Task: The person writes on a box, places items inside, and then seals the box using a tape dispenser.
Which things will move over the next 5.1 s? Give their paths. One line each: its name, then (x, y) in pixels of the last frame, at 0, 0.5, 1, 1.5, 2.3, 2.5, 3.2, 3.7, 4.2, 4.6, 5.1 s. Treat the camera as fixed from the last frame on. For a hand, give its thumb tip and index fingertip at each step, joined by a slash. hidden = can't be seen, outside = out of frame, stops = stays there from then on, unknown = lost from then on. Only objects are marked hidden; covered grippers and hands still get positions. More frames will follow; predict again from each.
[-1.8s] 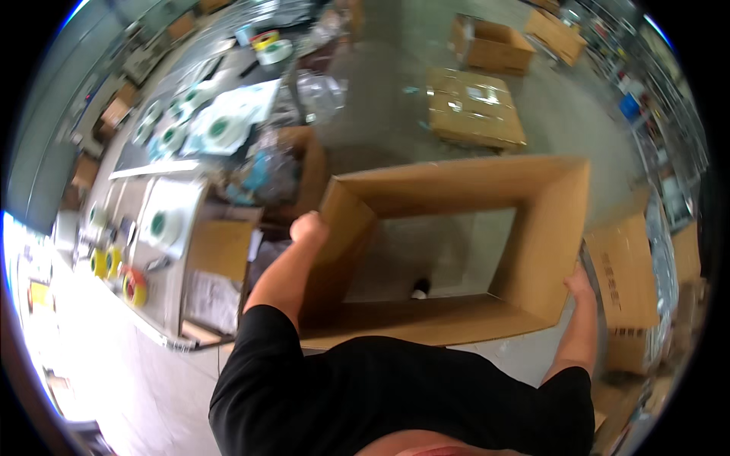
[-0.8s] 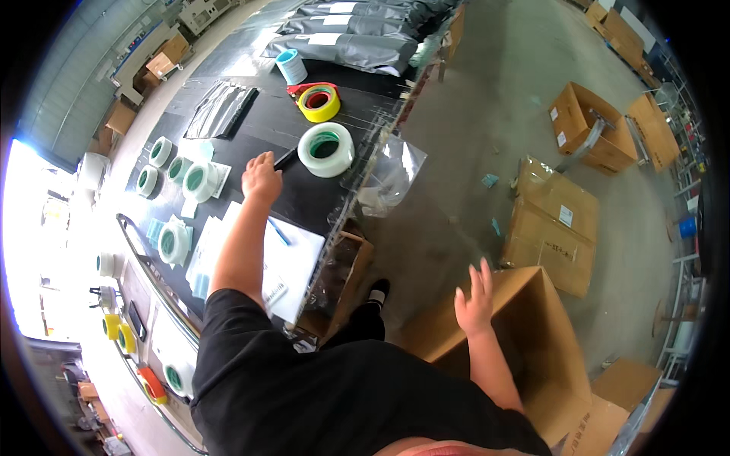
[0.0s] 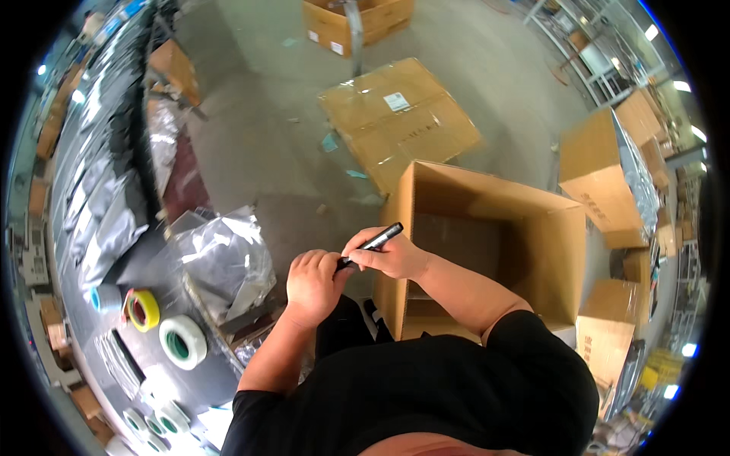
large brown cardboard box: (479, 253) (474, 276) (472, 261) (485, 261) (485, 261) (485, 261) (485, 261) (485, 261) (472, 256) (456, 251) (440, 275)
black marker pen: (371, 244) (489, 139) (489, 139) (455, 132) (465, 135) (464, 120) (512, 253) (516, 275) (393, 210) (210, 425) (223, 432)
left hand: (348, 273)/(337, 257) (419, 202)/(416, 193) (422, 190)/(426, 184) (374, 194)/(372, 192) (377, 191)/(374, 191) (380, 173)/(377, 171) (466, 237)/(485, 224) (481, 267)/(485, 259) (381, 245)/(375, 236) (240, 448)/(243, 440) outside
right hand: (352, 259)/(348, 259) (482, 140)/(482, 138) (479, 136)/(479, 137) (447, 127)/(447, 129) (458, 130)/(458, 131) (458, 118)/(458, 119) (510, 248)/(514, 239) (507, 267)/(504, 263) (449, 312)/(449, 299) (437, 302)/(434, 289) (436, 318)/(434, 306)

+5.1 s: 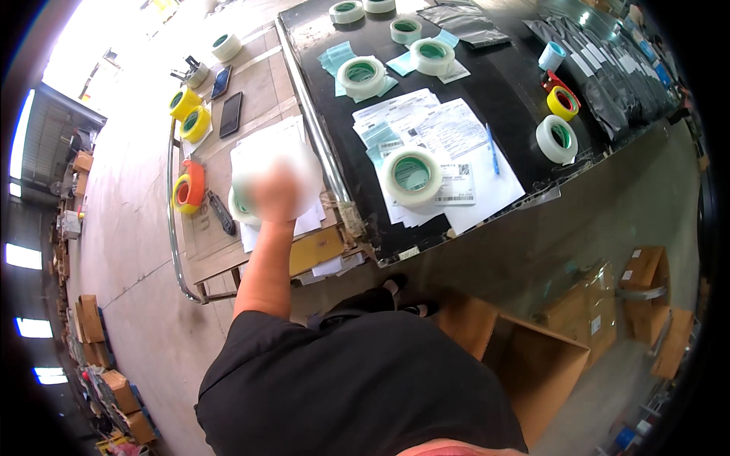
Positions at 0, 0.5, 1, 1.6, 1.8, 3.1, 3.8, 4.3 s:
large brown cardboard box: (519, 359) (494, 390) (475, 406) (476, 410) (471, 399) (465, 383) (463, 368) (469, 371)
black marker pen: (450, 124) (429, 133) hidden hidden hidden hidden (432, 151) (432, 151)
left hand: (295, 171)/(286, 155) (429, 155)/(426, 154) (480, 286)/(499, 265) (461, 327)/(475, 318) (445, 351)/(458, 338) (459, 368)/(472, 361) (465, 364)/(482, 355) (468, 338)/(482, 327)
right hand: (482, 357)/(488, 355) (461, 379)/(467, 375) (407, 387)/(413, 380) outside (424, 450)/(435, 455) (505, 423)/(511, 421) (472, 400)/(484, 400) (460, 373)/(476, 374)

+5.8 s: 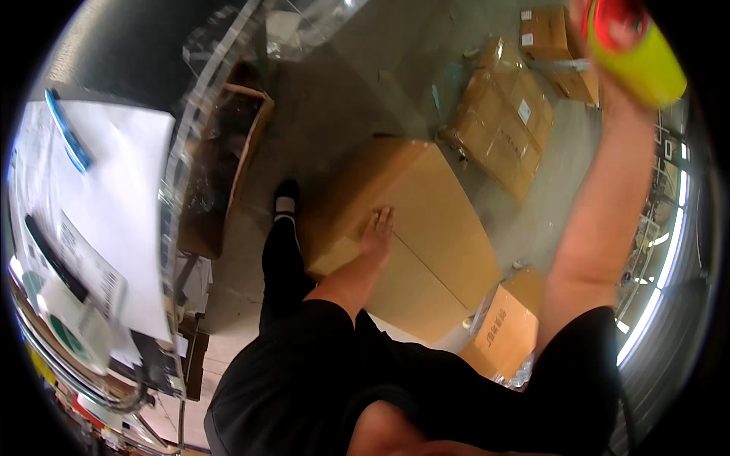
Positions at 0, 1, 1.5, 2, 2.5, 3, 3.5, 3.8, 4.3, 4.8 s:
red tape dispenser with yellow tape roll: (630, 46) (402, 229) (404, 247) (395, 238) (401, 243) (444, 283) (466, 309) (464, 308) (462, 311) (455, 326)
left hand: (378, 241)/(392, 218) (391, 207)/(393, 208) (358, 197)/(356, 202) (353, 192)/(341, 186) (374, 207)/(359, 190) (385, 219)/(381, 200) (429, 264)/(434, 247) (439, 272)/(450, 261) (455, 312)/(456, 308) (471, 312)/(461, 315)

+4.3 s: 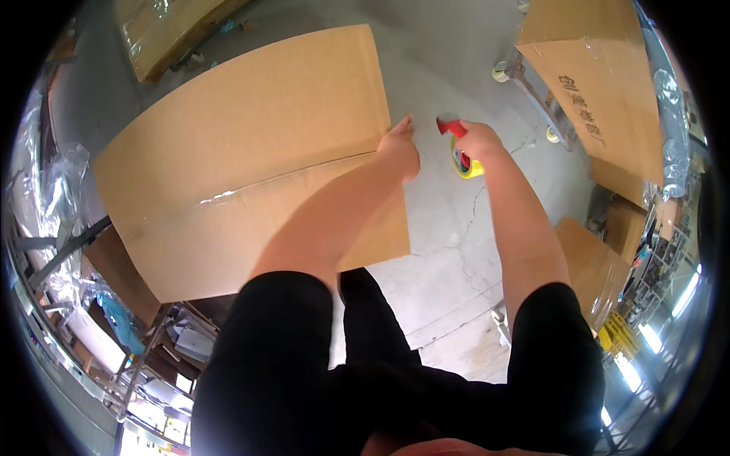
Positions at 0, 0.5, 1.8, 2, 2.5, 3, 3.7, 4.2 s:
red tape dispenser with yellow tape roll: (461, 148) (296, 248) (251, 258) (383, 230) (453, 202) (447, 198) (299, 292) (219, 317)
left hand: (406, 173)/(410, 162) (241, 213)/(273, 220) (190, 251)/(168, 249) (190, 250)/(164, 250) (429, 224)/(433, 209) (421, 231)/(415, 219) (237, 281)/(258, 282) (199, 307)/(208, 307)
right hand: (465, 147)/(460, 133) (329, 263)/(292, 221) (278, 268)/(246, 256) (410, 240)/(378, 228) (475, 212)/(452, 200) (460, 208)/(446, 192) (312, 305)/(296, 259) (238, 330)/(208, 320)

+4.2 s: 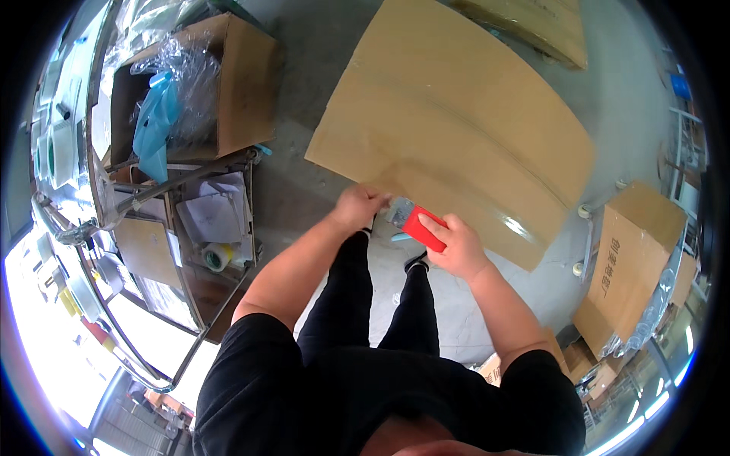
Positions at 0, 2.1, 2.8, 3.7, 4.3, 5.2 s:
red tape dispenser with yellow tape roll: (417, 223) (556, 269) (548, 288) (499, 287) (516, 292) (474, 312)
left hand: (386, 197)/(380, 204) (349, 187)/(341, 175) (553, 259)/(540, 267) (428, 72)/(430, 54) (475, 232)/(461, 234) (432, 127)/(417, 124)
right hand: (434, 248)/(423, 218) (556, 256)/(563, 260) (546, 301)/(560, 277) (500, 298)/(501, 287) (524, 305)/(524, 276) (470, 330)/(480, 312)

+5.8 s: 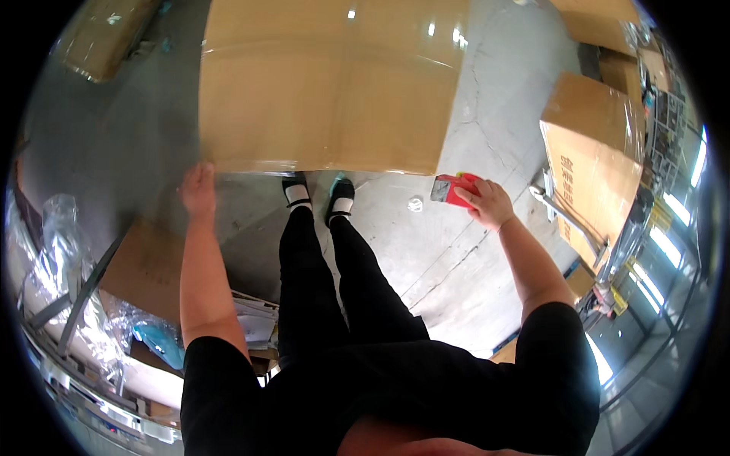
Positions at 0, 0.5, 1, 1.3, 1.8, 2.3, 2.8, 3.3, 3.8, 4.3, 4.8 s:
large brown cardboard box: (331, 80) (315, 83) (378, 65) (373, 62) stops
red tape dispenser with yellow tape roll: (456, 190) (430, 196) (500, 215) (506, 233) (456, 119) (429, 156) (426, 151) (452, 226) (481, 240) (426, 141) (346, 151)
left hand: (209, 168)/(203, 165) (220, 175)/(206, 158) (411, 252)/(396, 250) (502, 197)/(488, 204) (427, 77)/(426, 100) outside (322, 32)/outside (389, 107)/(399, 83) (476, 203)/(466, 196) (399, 110)/(399, 118) outside/(184, 4)
right hand: (472, 208)/(458, 189) (423, 192)/(429, 185) (509, 212)/(503, 207) (521, 246)/(502, 210) (464, 151)/(487, 103) (436, 180)/(433, 149) (432, 178)/(432, 146) (458, 242)/(453, 225) (491, 245)/(483, 225) (436, 171)/(452, 127) (355, 180)/(349, 142)

